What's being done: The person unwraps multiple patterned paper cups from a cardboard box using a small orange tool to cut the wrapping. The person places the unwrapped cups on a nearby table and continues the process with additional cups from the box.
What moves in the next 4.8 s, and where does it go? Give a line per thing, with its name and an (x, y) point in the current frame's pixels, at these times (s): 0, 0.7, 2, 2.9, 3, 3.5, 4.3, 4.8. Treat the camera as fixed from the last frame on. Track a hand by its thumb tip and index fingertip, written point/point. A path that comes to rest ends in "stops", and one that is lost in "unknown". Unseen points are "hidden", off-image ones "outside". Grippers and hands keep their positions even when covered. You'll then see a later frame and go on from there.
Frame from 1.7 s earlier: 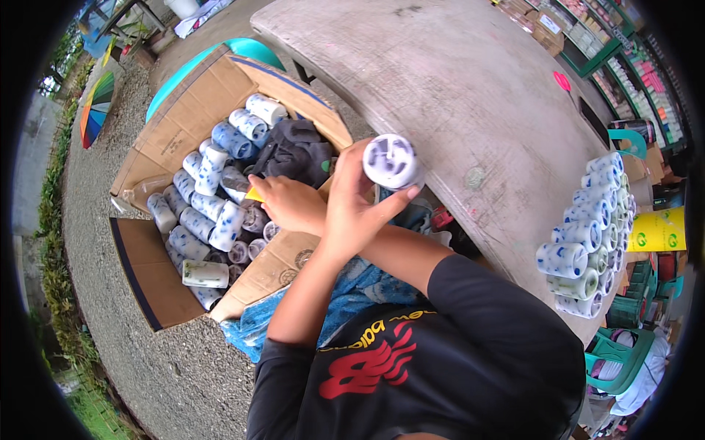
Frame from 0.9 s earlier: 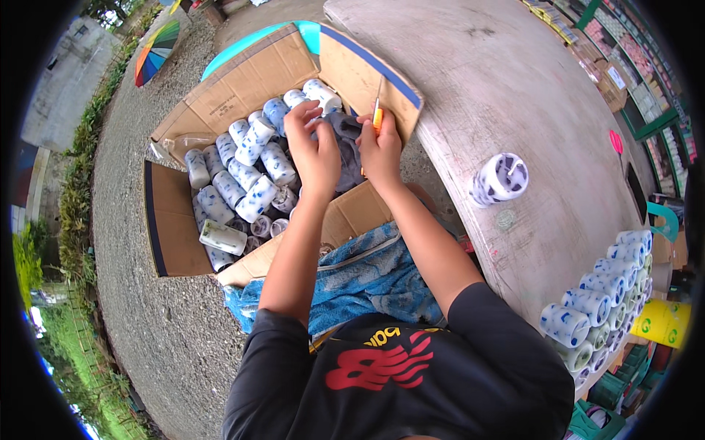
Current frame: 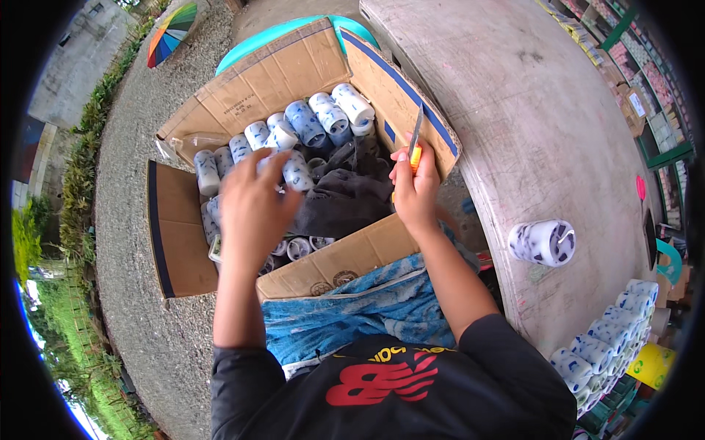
yellow-orange utility knife: (415, 154) (402, 154) (396, 159) (348, 210) (338, 220) (336, 212) (362, 170) (364, 170)
blue-speckled white candle: hidden hidden (290, 166) (287, 217) (294, 220) (294, 223) (267, 212) (242, 199)
left hand: (284, 184)/(283, 156) (360, 162)/(346, 168) (263, 148)/(268, 133) (307, 228)/(274, 196) (309, 229)/(283, 203) (304, 233)/(282, 207) (241, 208)/(251, 190) (214, 205)/(243, 196)
right hand: (400, 154)/(404, 138) (389, 156)/(394, 138) (384, 158)/(393, 140) (342, 214)/(349, 203) (335, 218)/(340, 210) (336, 210)/(339, 203) (359, 175)/(367, 168) (360, 174)/(369, 167)

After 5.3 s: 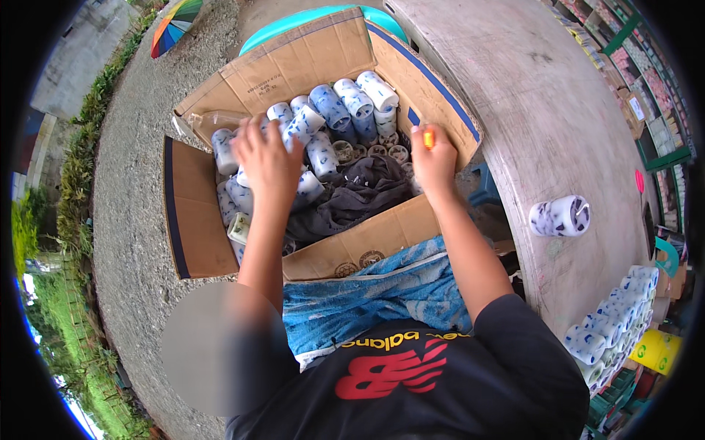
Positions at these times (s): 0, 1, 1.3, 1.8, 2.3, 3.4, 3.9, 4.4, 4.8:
yellow-orange utility knife: (428, 139) (430, 142) (432, 141) (392, 159) (370, 184) (366, 175) (386, 169) (379, 170) (375, 178)
green-speckled white candle: hidden hidden hidden (363, 174) (327, 200) (310, 188) (336, 204) (344, 213) (339, 214)
left hand: (291, 136)/(274, 122) (382, 119)/(379, 94) (386, 138)/(389, 116) (374, 202)/(358, 168) (339, 217)/(322, 187) (321, 204)/(291, 181) (329, 212)/(331, 198) (340, 240)/(339, 193) (347, 235)/(336, 193)
right hand: (415, 128)/(419, 136) (414, 132)/(417, 141) (415, 132)/(418, 139) (370, 158)/(370, 159) (367, 182)/(372, 174) (342, 182)/(338, 171) (357, 184)/(363, 180) (349, 182)/(350, 180) (344, 190)/(347, 185)

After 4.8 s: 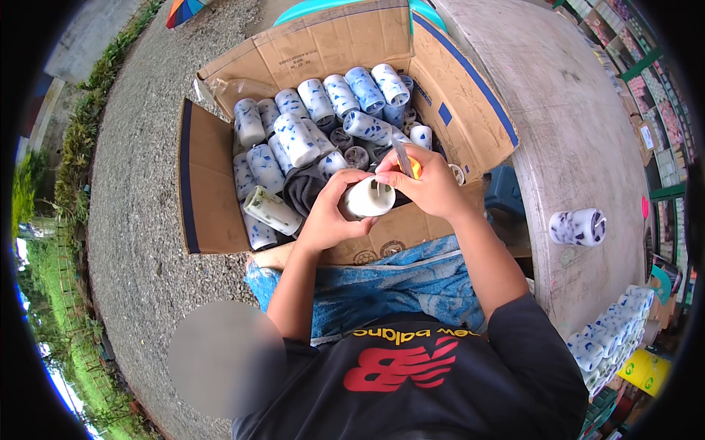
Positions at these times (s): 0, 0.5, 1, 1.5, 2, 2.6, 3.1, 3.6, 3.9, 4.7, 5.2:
yellow-orange utility knife: (413, 166) (415, 154) (400, 182) (397, 181) (392, 184) (394, 180) (425, 151) (383, 147) (343, 82) (351, 86) (351, 86)
dark gray cloth: (314, 189) (314, 189) (314, 189) (314, 189) (314, 189) (314, 189) (314, 189) (314, 189) (314, 189) (376, 174) (391, 157)
green-speckled white candle: (369, 198) (345, 189) (349, 196) (347, 201) (350, 198) (353, 196) (359, 190) (345, 183) (339, 181) (321, 179) (360, 175)
left hand: (373, 221)/(367, 176) (350, 195)/(346, 159) (343, 169)/(344, 167) (352, 184)/(354, 180) (352, 186)/(347, 182) (357, 188)/(350, 182) (346, 167)/(346, 164) (369, 205)/(341, 168) (362, 187)/(330, 171) (291, 165)/(326, 158) (374, 181)/(353, 154)
right hand: (380, 174)/(383, 169) (391, 163)/(406, 161) (400, 183)/(403, 171) (397, 183)/(398, 171) (390, 173)/(394, 171) (395, 166)/(401, 168) (433, 143)/(435, 145) (390, 158)/(397, 134) (350, 85)/(348, 81) (397, 150)/(403, 145) (386, 115)/(379, 116)

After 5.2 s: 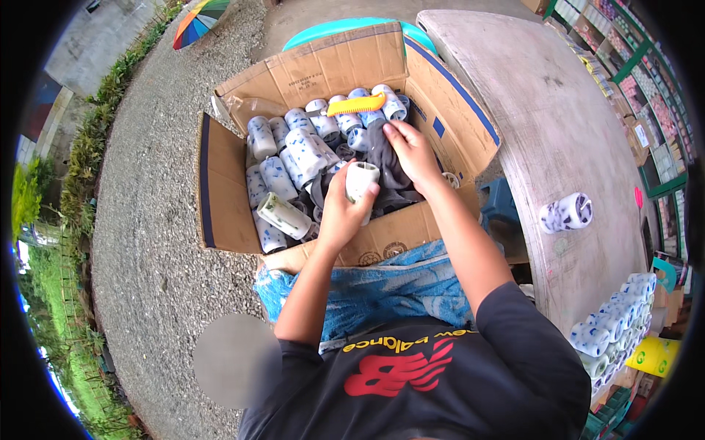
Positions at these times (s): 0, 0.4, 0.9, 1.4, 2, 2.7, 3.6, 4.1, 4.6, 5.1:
dark gray cloth: (388, 165) (396, 191) (382, 186) (383, 163) (384, 195) (397, 180) (396, 170) (383, 159) (402, 163) (403, 149)
blue-speckled white candle: (305, 153) (305, 153) (305, 153) (305, 153) (305, 153) (305, 153) (305, 153) (305, 153) (305, 149) (384, 182)
green-speckled white candle: (361, 185) (366, 188) (337, 189) (356, 193) (330, 181) (552, 172) (550, 183) stops
left hand: (374, 189)/(355, 166) (373, 203)/(355, 169) (314, 174)/(315, 155) (341, 175)/(336, 160) (302, 163)/(330, 151) (557, 193)/(556, 170) (360, 146)/(354, 135) (345, 106)/(353, 103) (316, 145)/(280, 140) (376, 160)/(371, 150)
right hand: (382, 129)/(377, 131) (383, 164)/(380, 167) (384, 166)/(384, 159) (395, 124)/(391, 130) (364, 187)/(355, 172) (397, 160)/(413, 149) (401, 137)/(420, 134) (381, 174)/(392, 152) (423, 137)/(401, 148) (408, 149)/(387, 148)

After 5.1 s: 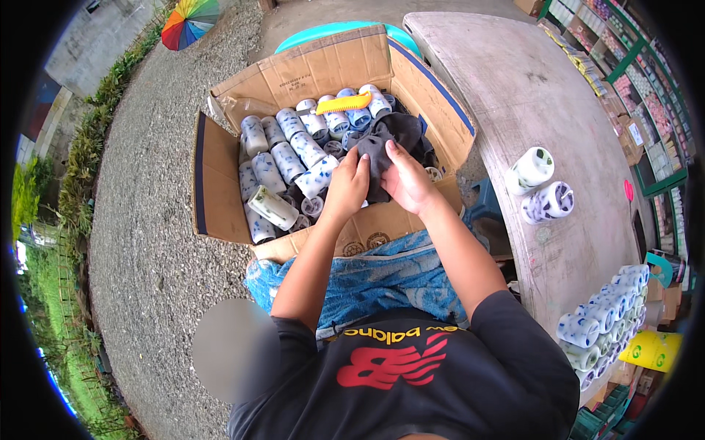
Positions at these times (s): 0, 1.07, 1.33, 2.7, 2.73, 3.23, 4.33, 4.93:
dark gray cloth: (386, 143) (387, 141) (383, 139) (382, 155) (382, 154) (385, 153) (371, 141) (395, 151)
blue-speckled white candle: (369, 176) (376, 177) (369, 182) (331, 172) (335, 167) (357, 167) (362, 176) (369, 176)
left hand: (362, 155)/(358, 146) (386, 189)/(366, 152) (379, 187)/(355, 154) (317, 168)/(337, 147) (305, 166)/(329, 147) (348, 166)/(351, 142) (370, 179)/(353, 166) (387, 185)/(359, 155)
right hand: (391, 143)/(371, 143) (386, 140)/(384, 144) (391, 128)/(380, 143) (398, 146)/(370, 146) (398, 148)/(369, 142) (364, 156)/(356, 139) (372, 149)/(369, 139) (403, 148)/(405, 140)

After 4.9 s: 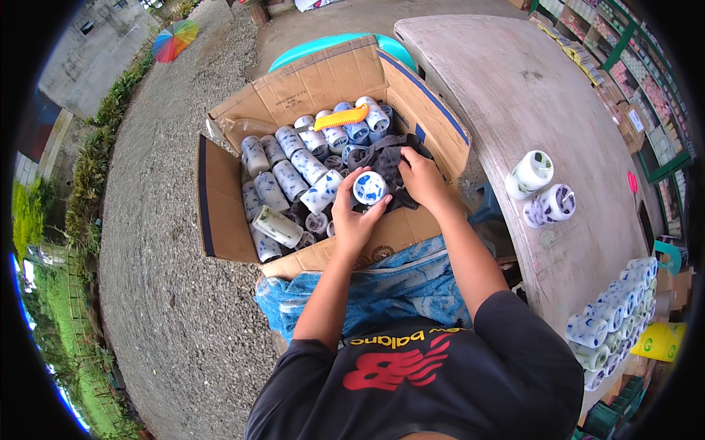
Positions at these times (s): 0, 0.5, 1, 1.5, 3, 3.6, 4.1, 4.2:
blue-speckled white candle: (370, 189) (477, 171) (524, 147) (520, 152) (578, 117) (658, 239) (642, 245) (643, 245)
green-speckled white candle: (530, 175) (530, 175) (530, 175) (530, 175) (586, 151) (656, 264) (654, 269) (655, 270)
left hand: (387, 198)/(358, 170) (496, 185)/(470, 141) (538, 156)/(520, 116) (431, 176)/(418, 145) (398, 186)/(400, 176) (385, 190)/(383, 179) (378, 186)/(375, 168) (386, 188)/(385, 173)
right hand: (402, 159)/(403, 151) (422, 166)/(428, 157) (413, 162)/(419, 154) (408, 170)/(410, 155) (574, 127)/(584, 90) (656, 249)/(667, 225) (651, 242)/(648, 236) (651, 242)/(649, 237)

